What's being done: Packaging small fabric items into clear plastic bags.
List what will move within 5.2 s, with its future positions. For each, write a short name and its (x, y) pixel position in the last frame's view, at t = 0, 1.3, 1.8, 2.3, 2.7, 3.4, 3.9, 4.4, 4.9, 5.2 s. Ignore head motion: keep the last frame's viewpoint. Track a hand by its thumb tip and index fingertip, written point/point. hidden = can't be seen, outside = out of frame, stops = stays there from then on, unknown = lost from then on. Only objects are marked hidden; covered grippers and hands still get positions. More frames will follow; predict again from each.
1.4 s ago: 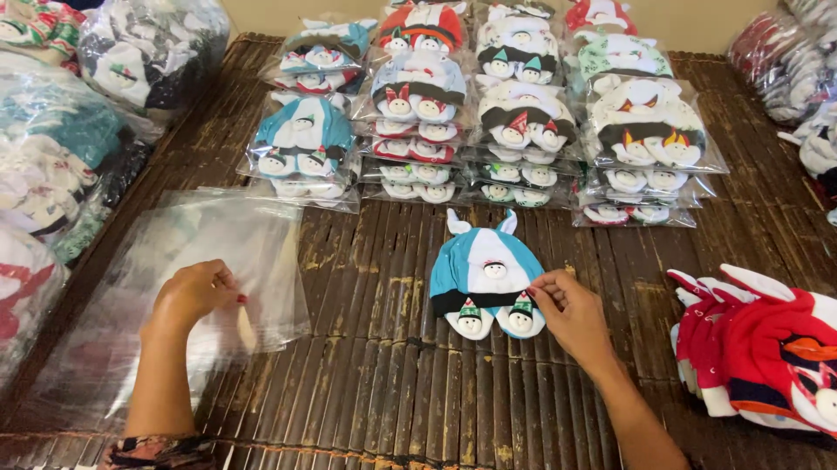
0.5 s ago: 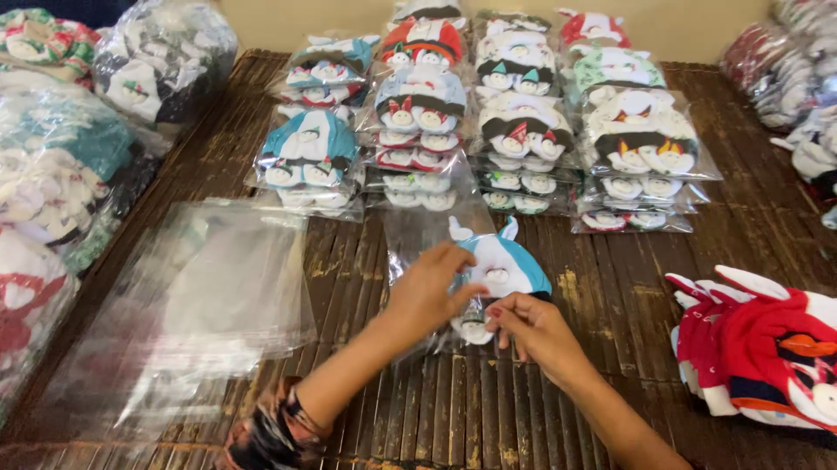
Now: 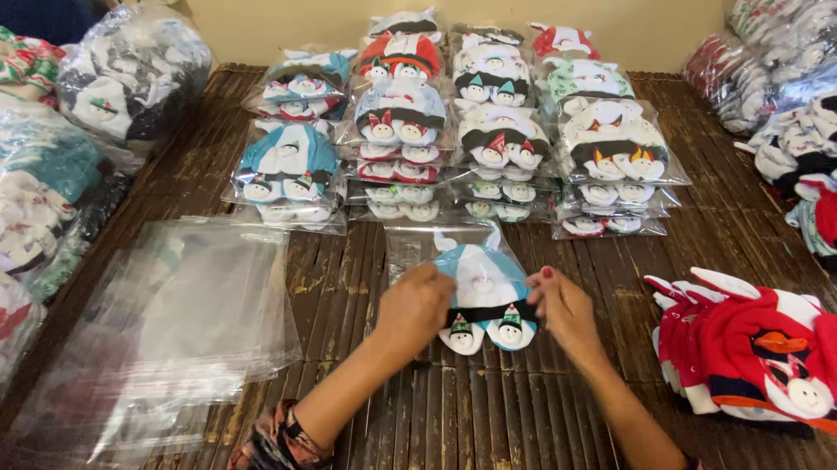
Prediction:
blue and white baby hat with booties set: (484, 287) (541, 366) (509, 358) (502, 364) (487, 363) (494, 366) (493, 362) (496, 355) stops
clear plastic bag: (451, 281) (446, 278) (438, 271) (440, 271) (453, 259) (456, 260) (458, 260) (448, 263) stops
left hand: (446, 293)/(446, 290) (480, 339)/(485, 318) (476, 329)/(490, 311) (473, 304)/(483, 287) (470, 313)/(490, 283) (495, 328)/(513, 305) (488, 338)/(514, 321) (479, 310)/(493, 287) (483, 330)/(489, 296) (498, 329)/(501, 300)
right hand: (548, 271)/(529, 288) (595, 376)/(605, 349) (530, 339)/(550, 301) (516, 341)/(524, 317) (509, 359)/(492, 336) (513, 348)/(499, 328) (508, 340)/(500, 321) (486, 368)/(485, 341) (473, 359)/(475, 342) (471, 358)/(474, 344)

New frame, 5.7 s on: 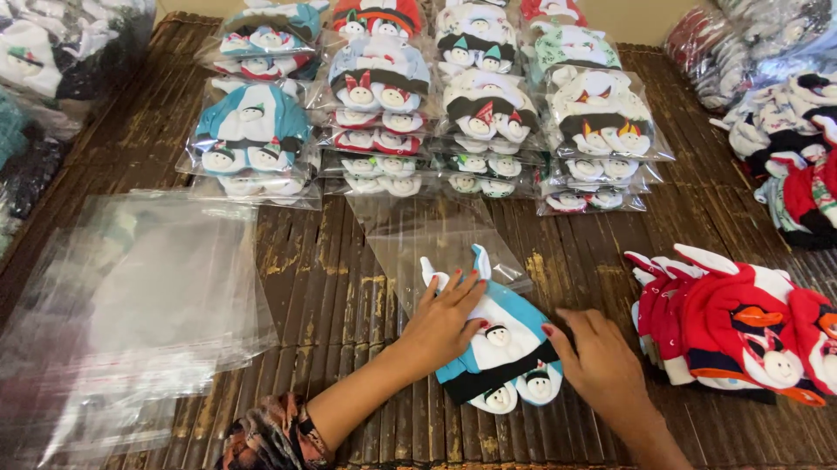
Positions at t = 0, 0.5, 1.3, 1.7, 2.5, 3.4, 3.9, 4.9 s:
blue and white baby hat with booties set: (494, 339) (483, 336) (490, 306) (471, 285) (471, 272) (476, 296) (481, 297) (470, 282)
clear plastic bag: (438, 255) (436, 252) (436, 259) (456, 256) (465, 250) (470, 264) (473, 262) (463, 271)
left hand: (477, 323)/(479, 283) (467, 322)/(485, 284) (472, 345)/(481, 287) (443, 304)/(461, 279) (432, 296)/(431, 261) (439, 339)/(441, 332) (437, 327)/(443, 315) (495, 330)/(512, 305)
right hand: (551, 336)/(563, 315) (517, 323)/(518, 321) (538, 287)/(534, 255) (510, 281)/(517, 276) (507, 309)/(517, 253) (528, 325)/(531, 309) (537, 328)/(532, 307) (472, 352)/(475, 333)

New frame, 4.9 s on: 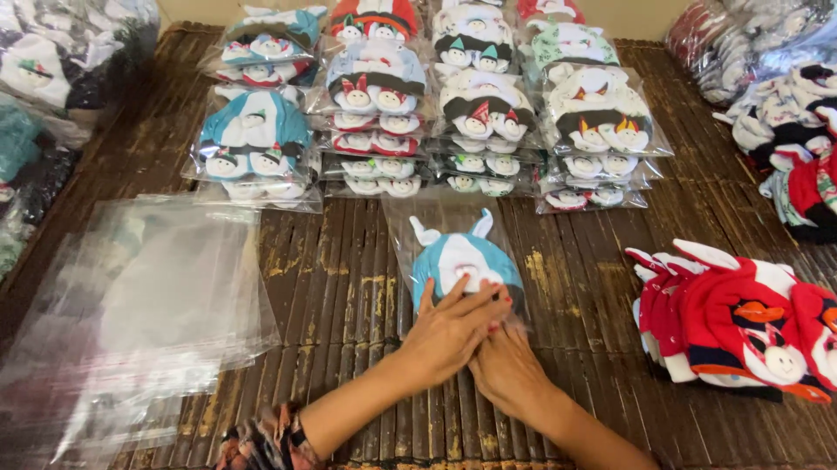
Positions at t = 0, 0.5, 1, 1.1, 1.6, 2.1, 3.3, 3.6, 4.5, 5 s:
blue and white baby hat with booties set: (466, 279) (456, 277) (444, 253) (442, 251) (435, 248) (445, 249) (449, 264) (445, 264) (440, 253) (205, 83)
clear plastic bag: (458, 268) (451, 270) (453, 276) (451, 277) (446, 281) (455, 278) (450, 269) (447, 268) (440, 257) (204, 88)
left hand: (489, 326)/(507, 302) (487, 350)/(507, 320) (488, 349)/(506, 321) (488, 350)/(506, 321) (461, 306)/(459, 284) (410, 302)/(394, 268) (390, 297)/(392, 297) (384, 302)/(385, 313) (391, 263)/(381, 243) (182, 120)/(161, 95)
right hand: (469, 349)/(473, 330) (453, 362)/(456, 328) (433, 290)/(433, 253) (431, 287)/(431, 248) (512, 401)/(494, 373) (516, 280)/(513, 282) (528, 309)/(524, 309) (523, 310)/(515, 301) (486, 282)/(502, 249) (323, 145)/(308, 104)

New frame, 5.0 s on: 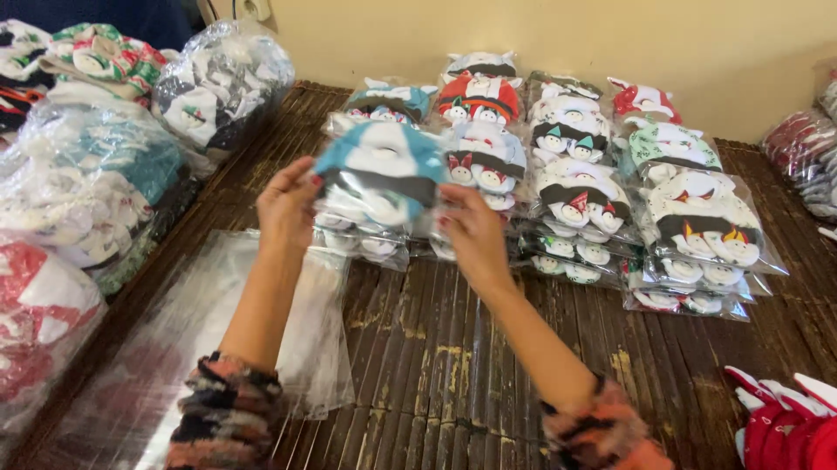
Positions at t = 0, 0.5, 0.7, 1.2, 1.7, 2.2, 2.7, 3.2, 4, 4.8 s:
clear plastic bag: (379, 178) (369, 164) (378, 173) stops
red and white baby hat with navy brim: (817, 437) (817, 437) (817, 437) (817, 437) outside outside (543, 385) (539, 382) (546, 382) (561, 363)
red baby bootie with bunny face: hidden hidden hidden hidden outside (709, 441) (548, 403) (535, 405) (538, 398) (623, 363)
red baby bootie with bunny face: outside outside outside outside outside (790, 441) (612, 393) (590, 401) (657, 382) (680, 398)
left hand: (319, 180)/(307, 157) (315, 169)/(316, 156) (316, 171)/(316, 160) (397, 205)/(387, 171) (519, 350)/(528, 314) (509, 380)/(531, 356) (501, 353)/(507, 348) (513, 396)/(504, 334) (502, 353)/(485, 311) (528, 402)/(531, 388)
right hand: (444, 224)/(439, 186) (456, 312)/(443, 303) (509, 366)/(492, 358) outside outside outside (518, 458)/(525, 381) (591, 394)/(602, 387) (607, 393)/(601, 378) (614, 363)/(604, 356)

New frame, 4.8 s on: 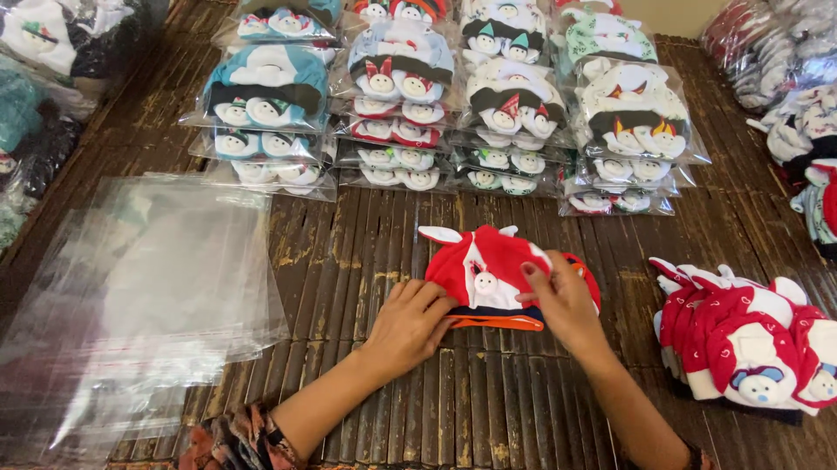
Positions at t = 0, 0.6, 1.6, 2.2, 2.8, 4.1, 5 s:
red baby bootie with bunny face: (539, 268) (479, 331) (470, 319) (467, 318) (465, 329) (494, 342) (494, 342)
red baby bootie with bunny face: (583, 283) (583, 283) (583, 283) (583, 283) (583, 283) (569, 282) (508, 331)
left hand: (452, 317)/(454, 304) (460, 286)/(462, 277) (443, 319)/(455, 294) (448, 313)/(450, 298) (443, 317)/(450, 305) (471, 316)/(479, 307) (493, 287)/(494, 282)
right hand: (531, 269)/(523, 265) (492, 357)/(486, 337) (512, 335)/(497, 315) (467, 329)/(463, 306) (471, 355)/(464, 328) (565, 341)/(551, 294) (523, 378)/(507, 356)

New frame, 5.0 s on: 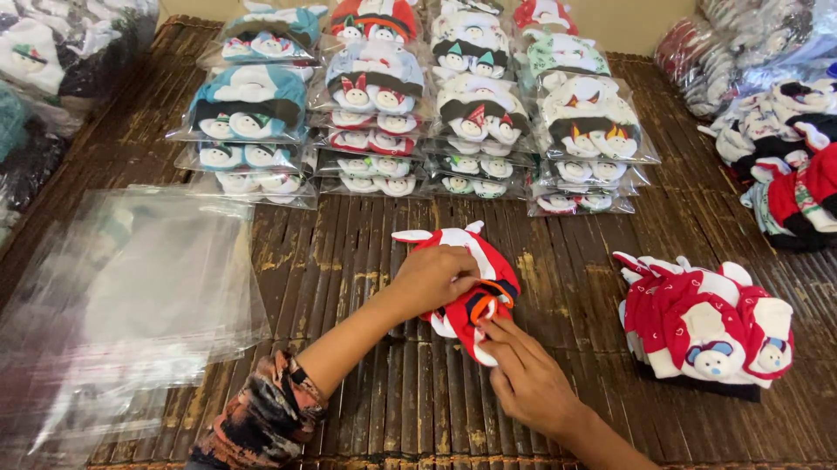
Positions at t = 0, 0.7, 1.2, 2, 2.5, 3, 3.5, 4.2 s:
red baby bootie with bunny face: (441, 321) (441, 321) (441, 321) (441, 321) (441, 321) (441, 321) (436, 297) (441, 298)
red baby bootie with bunny face: (481, 320) (502, 299) (502, 301) (496, 305) (494, 300) (494, 298) (500, 300) (490, 308)
left hand: (468, 281)/(470, 277) (457, 313)/(474, 278) (443, 314)/(475, 281) (426, 321)/(435, 313) (438, 307)/(448, 286) (431, 298)/(443, 287) (430, 296)/(443, 285) (453, 338)/(462, 314)
right hand: (499, 366)/(484, 346) (502, 323)/(486, 290) (545, 322)/(524, 291) (505, 320)/(491, 301) (487, 323)/(478, 309) (456, 314)/(464, 309) (445, 322)/(447, 300) (493, 325)/(495, 302)

